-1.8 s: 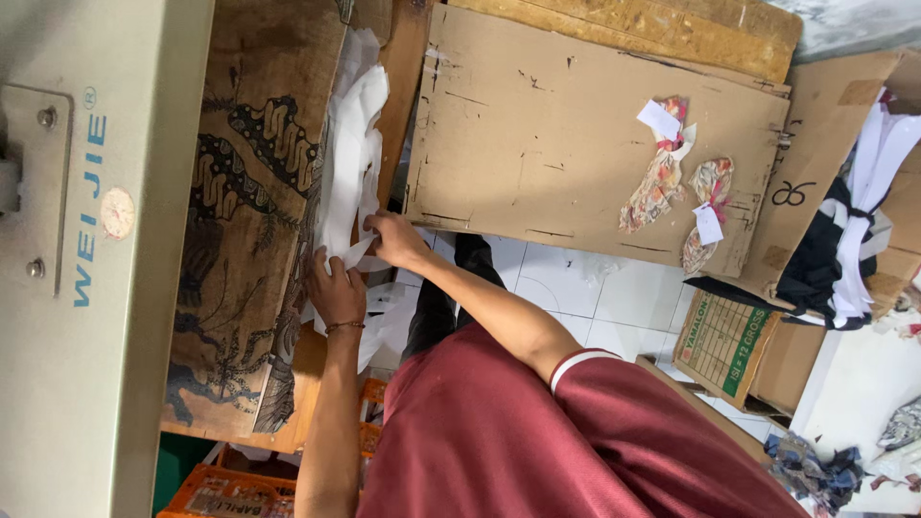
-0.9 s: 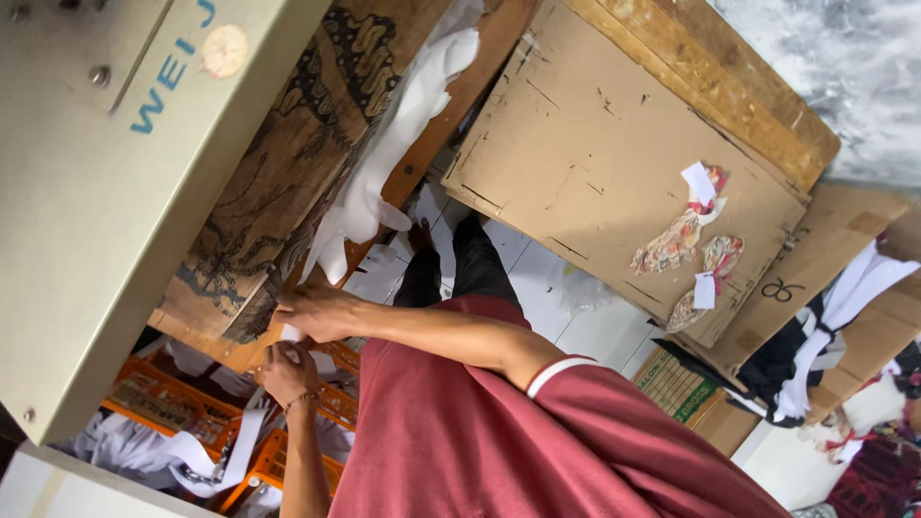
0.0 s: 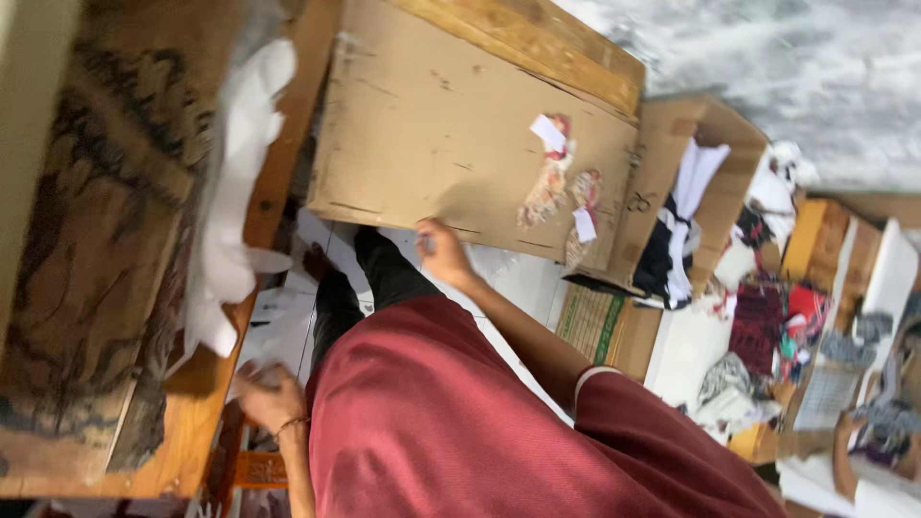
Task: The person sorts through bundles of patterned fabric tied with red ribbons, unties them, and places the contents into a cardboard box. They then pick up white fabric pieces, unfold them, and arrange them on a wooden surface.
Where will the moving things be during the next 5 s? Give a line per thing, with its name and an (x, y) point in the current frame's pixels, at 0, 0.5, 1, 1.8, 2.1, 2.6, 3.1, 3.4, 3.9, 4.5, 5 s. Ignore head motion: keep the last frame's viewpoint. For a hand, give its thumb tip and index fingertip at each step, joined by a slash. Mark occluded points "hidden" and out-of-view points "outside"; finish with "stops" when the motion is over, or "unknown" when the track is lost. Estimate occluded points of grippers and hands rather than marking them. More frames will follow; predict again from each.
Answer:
floral patterned fabric bundle (stack of curved pieces with pale backs): (548, 180) (548, 180) (552, 220) (637, 227) (665, 239) (689, 263) (700, 265) (704, 274) (700, 264) (692, 251) (685, 244)
red ribbon with white paper tag: (553, 144) (553, 144) (551, 194) (591, 226) (603, 233) (613, 242) (604, 255) (598, 267) (641, 260) (549, 262) (529, 256)
left hand: (278, 364)/(251, 364) (385, 309)/(373, 305) (522, 272)/(506, 267) (620, 247)/(615, 227) (636, 252)/(633, 240) (670, 255)/(660, 252) (695, 265)/(685, 263) (703, 277)/(695, 263) (697, 267)/(686, 258) (674, 268)/(686, 239) (669, 263)/(667, 254)
right hand: (421, 241)/(420, 231) (539, 198)/(570, 187) (543, 226)/(570, 201) (651, 244)/(658, 231) (688, 261)/(693, 256) (702, 264)/(708, 257) (708, 269)/(699, 276) (712, 260)/(695, 261) (777, 252)/(774, 252) (682, 270)/(693, 263) (684, 255)/(681, 253)

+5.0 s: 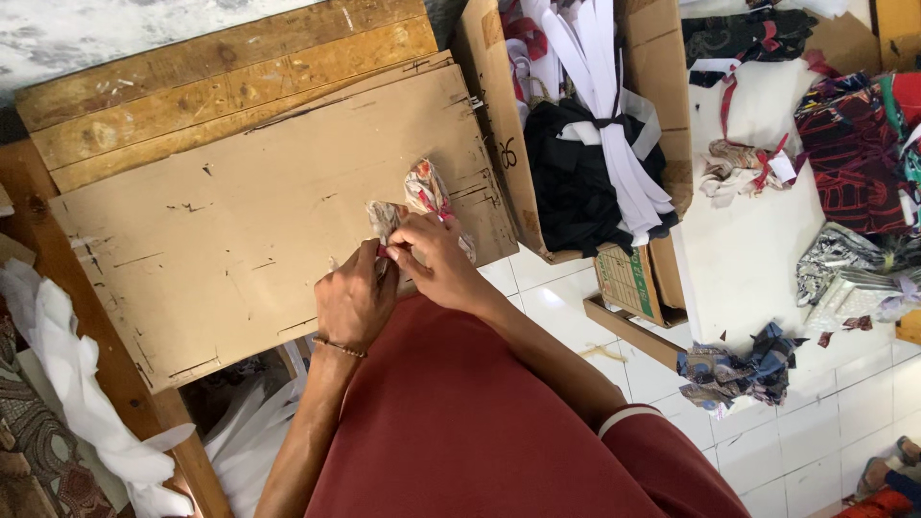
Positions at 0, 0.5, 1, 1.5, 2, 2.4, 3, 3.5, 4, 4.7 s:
floral patterned fabric bundle (stack of curved pieces with pale backs): (384, 237) (365, 235) (317, 285) (325, 284) (346, 290) (297, 318) (283, 340) (312, 304) (500, 393) (554, 344)
small patterned fabric bundle tied with ribbon and tag: (436, 206) (436, 206) (436, 206) (436, 206) (436, 206) (436, 206) (461, 232) (474, 247) (759, 361) (828, 235)
red ribbon with white paper tag: (383, 252) (347, 222) (321, 289) (337, 270) (346, 185) (369, 115) (200, 131) stops
left hand: (390, 265)/(376, 256) (353, 261)/(349, 262) (321, 297)/(309, 297) (331, 287)/(315, 288) (352, 297)/(338, 271) (299, 306)/(287, 284) (279, 340)/(263, 315) (325, 293)/(321, 269) (556, 374)/(559, 347) (549, 379)/(546, 330)
right hand: (388, 254)/(392, 248) (365, 271)/(380, 270) (337, 297)/(334, 269) (342, 253)/(341, 259) (397, 152)/(393, 139) (357, 140)/(350, 129) (330, 123)/(347, 87) (470, 279)/(478, 259) (745, 360)/(752, 340) (596, 324)/(586, 298)

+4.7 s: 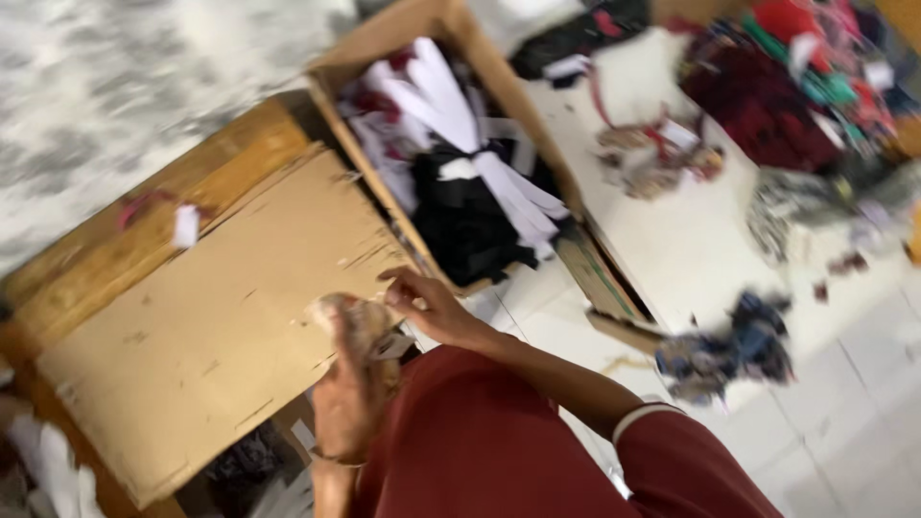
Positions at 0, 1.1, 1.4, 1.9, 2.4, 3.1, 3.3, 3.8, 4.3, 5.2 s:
floral patterned fabric bundle (stack of curved pieces with pale backs): (360, 328) (224, 362) (175, 388) (115, 381) outside outside outside (196, 341) (211, 236) (158, 186)
left hand: (373, 362)/(339, 317) (248, 395)/(178, 365) (165, 409)/(126, 379) (99, 395)/(112, 372) outside outside outside (185, 399)/(218, 389) (138, 289)/(160, 280) (36, 282)/(17, 284)
right hand: (390, 299)/(380, 280) (216, 354)/(218, 354) (173, 374)/(179, 375) (104, 382)/(115, 377) (19, 357)/outside outside outside (153, 328)/(171, 327) (256, 198)/(272, 190) (194, 226)/(172, 197)

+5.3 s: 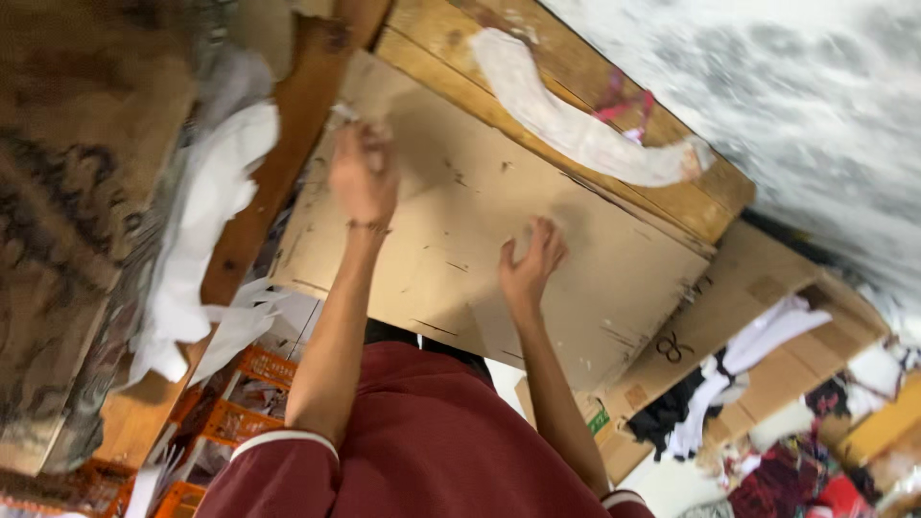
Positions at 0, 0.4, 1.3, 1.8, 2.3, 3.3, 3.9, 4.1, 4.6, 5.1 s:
thin white curved interfacing strip: hidden hidden (188, 372) (415, 377) (474, 354) (487, 349) (479, 356) (476, 372) stops
left hand: (380, 141)/(367, 123) (172, 240)/(144, 230) (202, 388)/(191, 391) (355, 389)/(347, 376) (376, 348)/(369, 341) (401, 334)/(395, 323) (399, 329)/(389, 317) (407, 259)/(392, 243) (471, 122)/(465, 104) (468, 117)/(467, 109)
right hand: (514, 240)/(536, 217) (482, 251)/(491, 229) (248, 352)/(232, 328) (471, 351)/(475, 341) (540, 365)/(573, 345) (579, 380)/(566, 385) (556, 365)/(563, 356) (528, 324)/(535, 312) (493, 319)/(501, 307) (521, 316)/(526, 305)

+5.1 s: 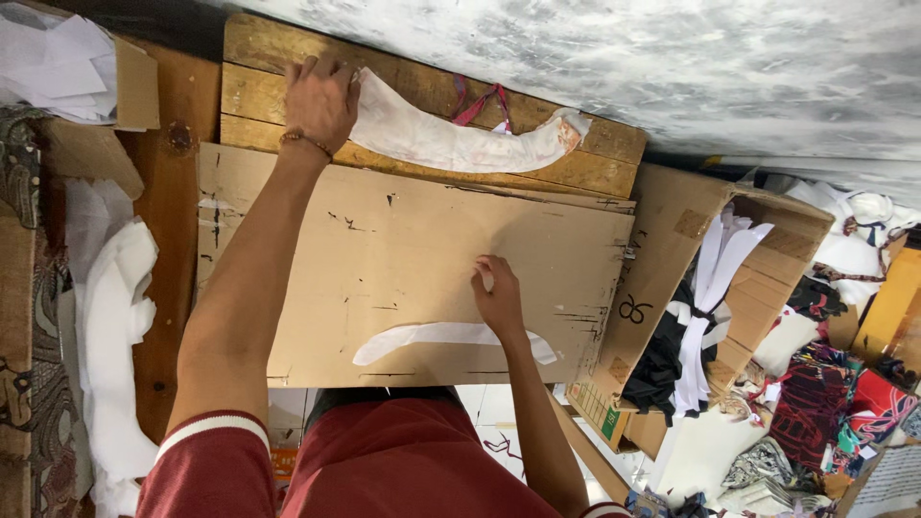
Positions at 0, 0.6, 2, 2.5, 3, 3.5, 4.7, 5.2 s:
single curved off-white fabric piece: hidden (509, 187) (418, 219) (436, 225) (429, 225) stops
left hand: (355, 78)/(352, 70) (502, 189)/(492, 194) (304, 181)/(295, 182) (380, 223)/(343, 197) (393, 247)/(354, 205) (399, 268)/(380, 218) (404, 280)/(395, 232) (400, 279)/(392, 231)
right hand: (476, 273)/(479, 261) (559, 189)/(520, 158) (534, 233)/(539, 235) (546, 231)/(584, 221) (510, 246)/(545, 222) (498, 258)/(532, 232) (483, 264)/(511, 236) (484, 263)/(513, 235)

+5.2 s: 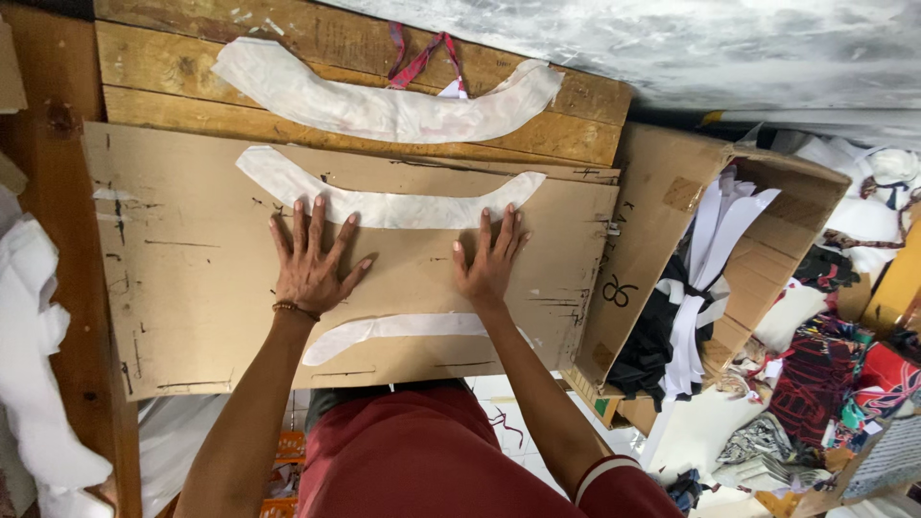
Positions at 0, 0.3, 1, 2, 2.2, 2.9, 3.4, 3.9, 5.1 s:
single curved off-white fabric piece: (391, 210) (391, 210) (391, 210) (424, 199) (425, 206) (507, 245) (465, 255) (467, 243) (441, 201)
left hand: (369, 265)/(355, 216) (371, 262)/(356, 210) (372, 260)/(356, 209) (372, 250)/(351, 203) (369, 250)/(337, 208) (450, 289)/(438, 288) (403, 270)/(398, 260) (405, 277)/(397, 270) (351, 214)/(337, 204)
right hand: (457, 242)/(486, 211) (459, 240)/(489, 208) (462, 238)/(492, 207) (272, 155)/(261, 145) (294, 185)/(282, 172) (591, 221)/(618, 191) (545, 242)/(562, 229) (555, 232)/(571, 220) (528, 211)/(548, 201)

